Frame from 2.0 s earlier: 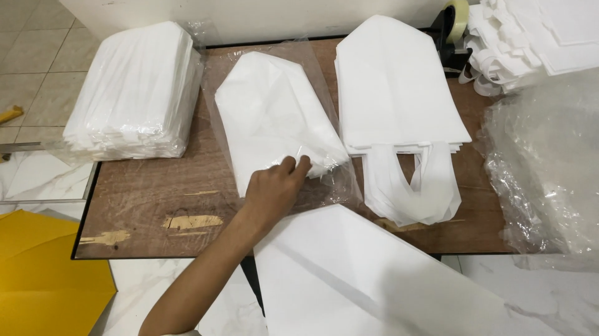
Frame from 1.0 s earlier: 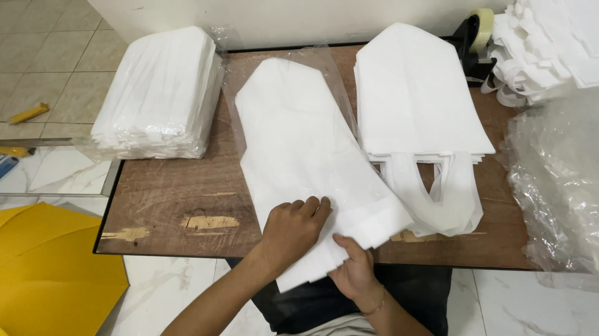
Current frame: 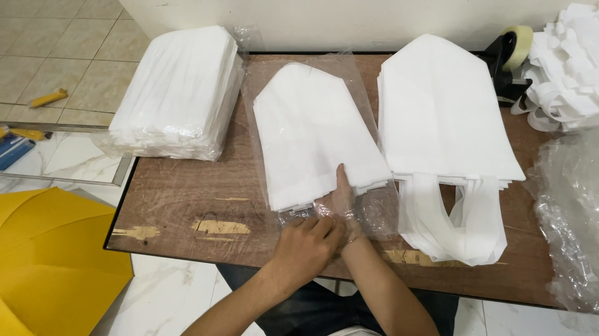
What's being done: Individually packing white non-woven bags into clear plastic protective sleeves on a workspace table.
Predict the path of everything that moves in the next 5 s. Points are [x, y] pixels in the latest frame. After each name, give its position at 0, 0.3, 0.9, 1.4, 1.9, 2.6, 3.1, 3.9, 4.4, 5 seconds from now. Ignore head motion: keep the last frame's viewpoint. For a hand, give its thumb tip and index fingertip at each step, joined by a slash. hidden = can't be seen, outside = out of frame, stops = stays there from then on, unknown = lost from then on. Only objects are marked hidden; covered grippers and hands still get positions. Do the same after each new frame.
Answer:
white non-woven bag: [444, 112] [444, 112] [444, 112] [444, 112] [452, 114] [480, 97] [492, 163] [477, 243] [430, 244] [355, 245]
left hand: [328, 228]/[337, 226] [326, 229]/[338, 224] [318, 240]/[327, 232] [428, 210]/[431, 171] [427, 174]/[421, 142] [445, 127]/[456, 120] [476, 217]/[490, 212] [315, 240]/[327, 221] [330, 211]/[332, 211] [340, 230]/[327, 241]
right hand: [342, 162]/[304, 169] [336, 208]/[331, 196] [324, 236]/[318, 195] [489, 183]/[498, 165] [513, 158]/[532, 158] outside [482, 204]/[486, 199] [534, 322]/[532, 324] unknown

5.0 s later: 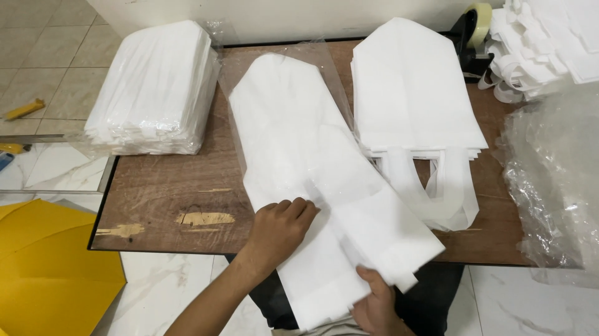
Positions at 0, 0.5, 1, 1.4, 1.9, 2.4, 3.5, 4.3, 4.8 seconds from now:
white non-woven bag: [335, 224] [291, 128] [288, 121] [295, 122] stops
white non-woven bag: [414, 89] [414, 89] [414, 89] [414, 89] [414, 89] [420, 89] [470, 122] [459, 232] [419, 227]
left hand: [315, 206]/[303, 218] [296, 205]/[303, 210] [291, 205]/[297, 213] [295, 214]/[293, 224] [355, 188]/[357, 170] [380, 132]/[373, 105] [436, 166]/[443, 159] [294, 231]/[316, 217] [306, 187]/[302, 187]
right hand: [362, 266]/[359, 247] [305, 162]/[297, 160] [305, 157]/[290, 156] [314, 229]/[309, 193] [419, 182]/[417, 163] [462, 128]/[481, 123] [471, 146]/[466, 142] [520, 320]/[518, 304] unknown

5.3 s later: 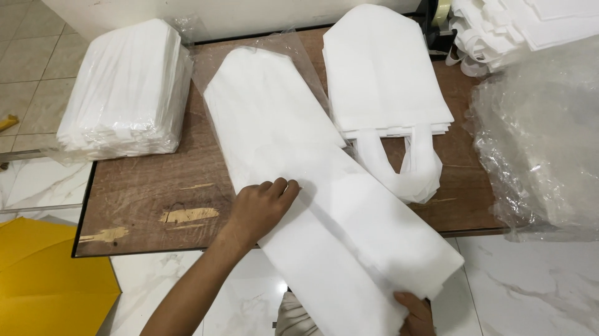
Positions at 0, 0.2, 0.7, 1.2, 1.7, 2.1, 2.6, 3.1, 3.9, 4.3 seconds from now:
white non-woven bag: [347, 202] [321, 201] [270, 117] [266, 110] stops
white non-woven bag: [382, 73] [382, 73] [382, 73] [382, 73] [382, 73] [382, 73] [384, 72] [383, 78] [396, 61] [446, 101]
left hand: [288, 192]/[288, 192] [275, 186]/[285, 192] [267, 189]/[279, 187] [270, 182]/[276, 185] [282, 204]/[275, 205] [327, 197]/[325, 180] [368, 96]/[349, 83] [371, 90]/[349, 83] [369, 101]/[377, 94] [416, 133]/[424, 125]

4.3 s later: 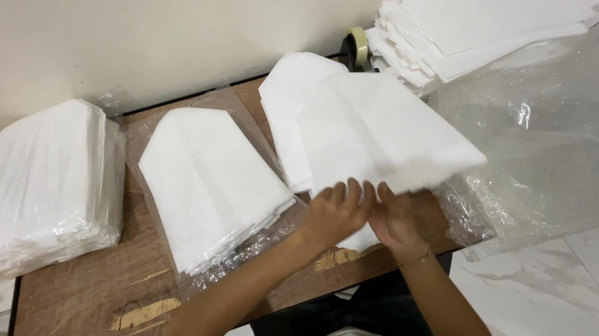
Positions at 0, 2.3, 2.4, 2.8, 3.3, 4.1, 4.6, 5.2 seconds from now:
white non-woven bag: [384, 138] hidden hidden hidden [317, 288] [213, 195] [204, 187] [208, 186]
left hand: [360, 192]/[366, 184] [273, 245]/[272, 242] [276, 247]/[276, 243] [276, 258]/[274, 249] [218, 287]/[225, 282] [222, 295]/[220, 305] [224, 291]/[222, 294] [229, 296]/[228, 301]

